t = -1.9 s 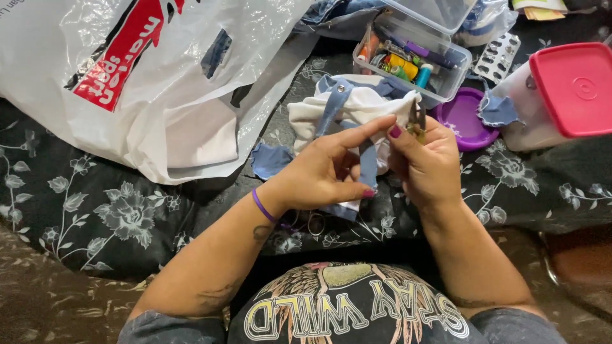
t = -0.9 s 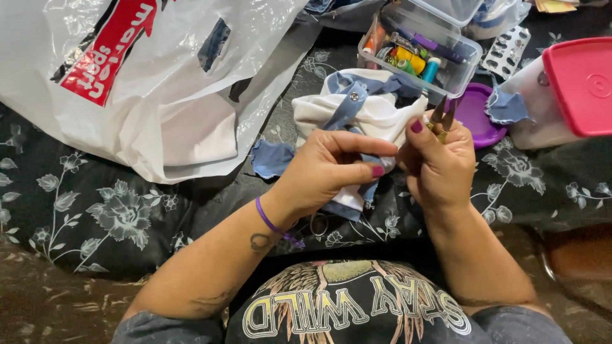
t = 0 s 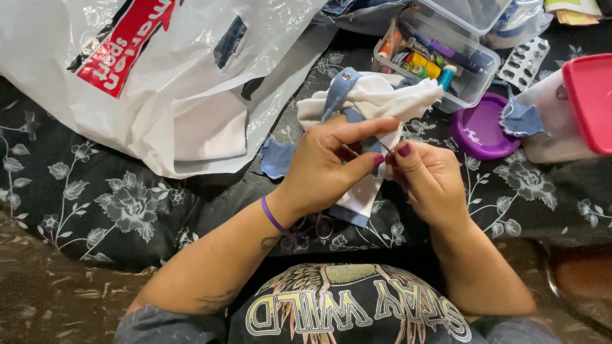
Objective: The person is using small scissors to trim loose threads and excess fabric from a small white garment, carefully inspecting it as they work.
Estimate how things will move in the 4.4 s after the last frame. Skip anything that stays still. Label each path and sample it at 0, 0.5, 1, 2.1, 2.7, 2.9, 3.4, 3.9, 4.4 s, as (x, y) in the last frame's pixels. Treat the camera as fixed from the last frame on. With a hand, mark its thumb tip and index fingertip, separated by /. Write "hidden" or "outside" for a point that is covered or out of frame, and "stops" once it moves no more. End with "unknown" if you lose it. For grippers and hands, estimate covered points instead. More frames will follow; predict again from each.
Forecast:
left hand: (378, 157)/(385, 116) (376, 158)/(388, 117) (377, 160)/(392, 117) (378, 167)/(404, 117) (378, 171)/(405, 112) (377, 173)/(405, 113) (381, 178)/(403, 109) (381, 184)/(408, 111) (382, 185)/(405, 109)
right hand: (398, 136)/(391, 177) (402, 138)/(396, 183) (399, 139)/(400, 183) (403, 143)/(400, 181) (405, 144)/(400, 180) (404, 144)/(400, 181) (405, 145)/(397, 181) (402, 145)/(411, 185) (401, 146)/(404, 185)

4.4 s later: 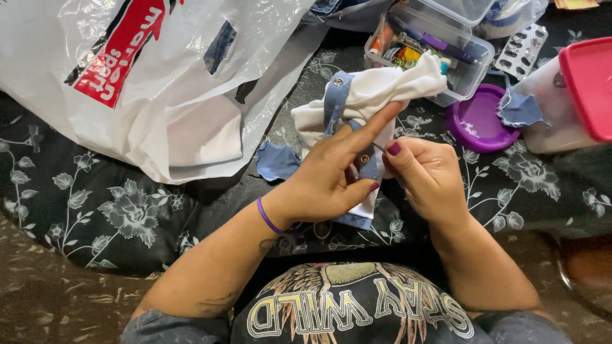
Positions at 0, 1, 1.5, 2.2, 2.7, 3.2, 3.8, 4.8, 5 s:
small white garment with blue trim: (361, 122) (362, 122) (368, 129) (365, 152) (353, 149) (350, 139) (348, 132) (354, 138) (346, 134)
small thread snips: (384, 149) (385, 148) (426, 144) (441, 148) (402, 150) (405, 139) (402, 137) (408, 127) (401, 77)
left hand: (374, 182)/(393, 105) (372, 186)/(395, 104) (378, 197)/(410, 124) (375, 198)/(400, 131) (367, 142)/(371, 128) (358, 150)/(368, 143) (356, 143)/(367, 138) (362, 142)/(376, 107) (364, 108)/(367, 77)
right hand: (391, 143)/(397, 181) (392, 141)/(392, 179) (394, 151)/(396, 145) (400, 137)/(409, 143) (367, 133)/(381, 144) (383, 119)/(392, 136) (378, 120)/(384, 138) (371, 113)/(375, 137) (364, 80)/(376, 108)

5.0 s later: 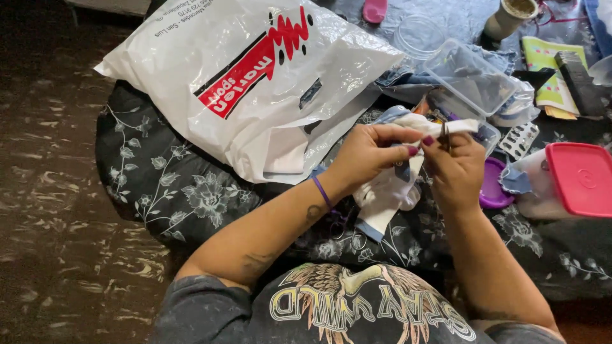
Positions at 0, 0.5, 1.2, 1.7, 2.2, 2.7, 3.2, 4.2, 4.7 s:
small white garment with blue trim: (400, 167) (376, 165) (381, 158) (379, 160) (379, 161) (376, 156) (374, 156) (374, 158) (373, 151)
small thread snips: (445, 139) (403, 140) (415, 135) (414, 141) (416, 141) (395, 146) (390, 152) (387, 156) (387, 147)
left hand: (417, 153)/(421, 134) (373, 154)/(378, 143) (375, 156)/(381, 144) (376, 152)/(381, 142) (375, 154)/(382, 144) (371, 140)/(375, 127) (373, 145)/(376, 127) (374, 148)/(378, 127) (372, 141)/(374, 119)
right hand: (420, 135)/(424, 154) (385, 137)/(395, 153) (399, 132)/(399, 137) (399, 140)/(401, 144) (401, 142)/(403, 144) (382, 149)/(384, 151) (378, 154)/(382, 153) (373, 155)/(379, 154) (386, 147)/(384, 145)

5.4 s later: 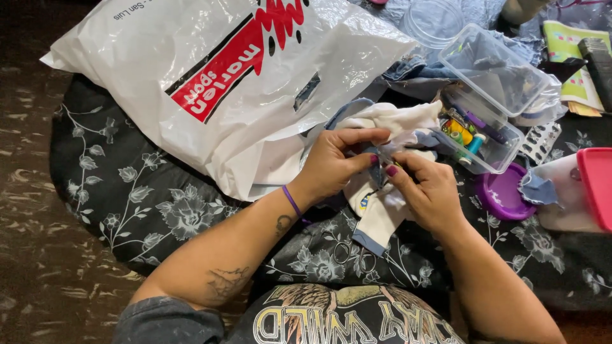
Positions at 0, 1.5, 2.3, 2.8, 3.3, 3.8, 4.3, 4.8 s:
left hand: (379, 157)/(384, 129) (380, 163)/(390, 134) (381, 169)/(392, 137) (380, 168)/(392, 135) (380, 169)/(394, 136) (380, 169)/(394, 136) (382, 171)/(395, 138) (387, 168)/(394, 129)

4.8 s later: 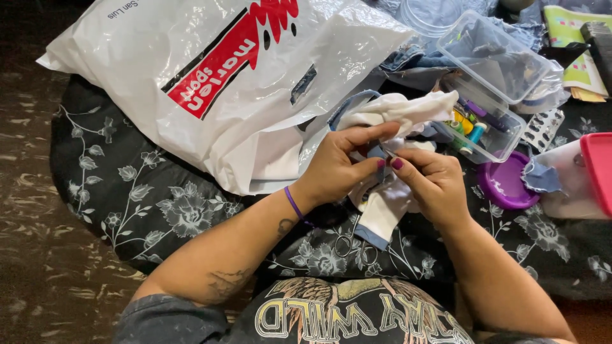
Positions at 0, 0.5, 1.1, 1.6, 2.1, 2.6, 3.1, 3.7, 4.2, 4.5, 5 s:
small white garment with blue trim: (384, 158) (385, 156) (388, 156) (390, 158) (399, 169) (402, 170) (390, 162) (398, 153) stops
small thread snips: (392, 155) (391, 154) (392, 156) (420, 140) (438, 144) (451, 141) (414, 144) (403, 162) stops
left hand: (385, 159)/(392, 119) (386, 159)/(396, 118) (389, 160)/(396, 119) (384, 162)/(390, 119) (383, 181)/(407, 149) (386, 191)/(412, 163) (385, 167)/(396, 120) (388, 170)/(407, 127) stops
right hand: (392, 155)/(385, 158) (391, 156)/(384, 158) (392, 154)/(387, 156) (428, 140)/(410, 148) (422, 142)/(429, 153) (429, 127)/(439, 145) (413, 143)/(411, 165) (414, 160)/(402, 176) (414, 161)/(404, 181) (415, 158)/(405, 179) (414, 156)/(404, 180)

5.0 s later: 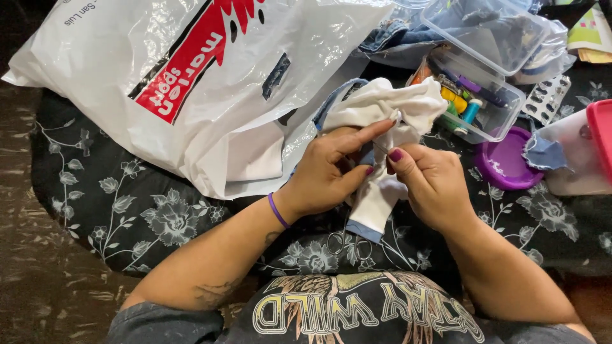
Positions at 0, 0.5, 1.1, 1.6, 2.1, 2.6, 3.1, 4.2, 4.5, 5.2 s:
small thread snips: (387, 153) (387, 153) (385, 151) (384, 149) (384, 151) (384, 151) (383, 149) (382, 155) (382, 154) (412, 134)
left hand: (370, 166)/(386, 121) (370, 166)/(384, 115) (374, 169)/(388, 117) (371, 166)/(385, 117) (373, 169)/(387, 117) (373, 168)/(383, 114) (376, 172)/(386, 114) (370, 170)/(371, 103) (365, 170)/(368, 101) (367, 179)/(377, 104)
right hand: (397, 145)/(389, 172) (395, 146)/(388, 171) (396, 146)/(388, 171) (394, 143)/(386, 167) (393, 143)/(386, 168) (394, 145)/(384, 167) (395, 147)/(386, 166) (389, 150)/(390, 163) (391, 150)/(390, 168) (401, 134)/(402, 148)

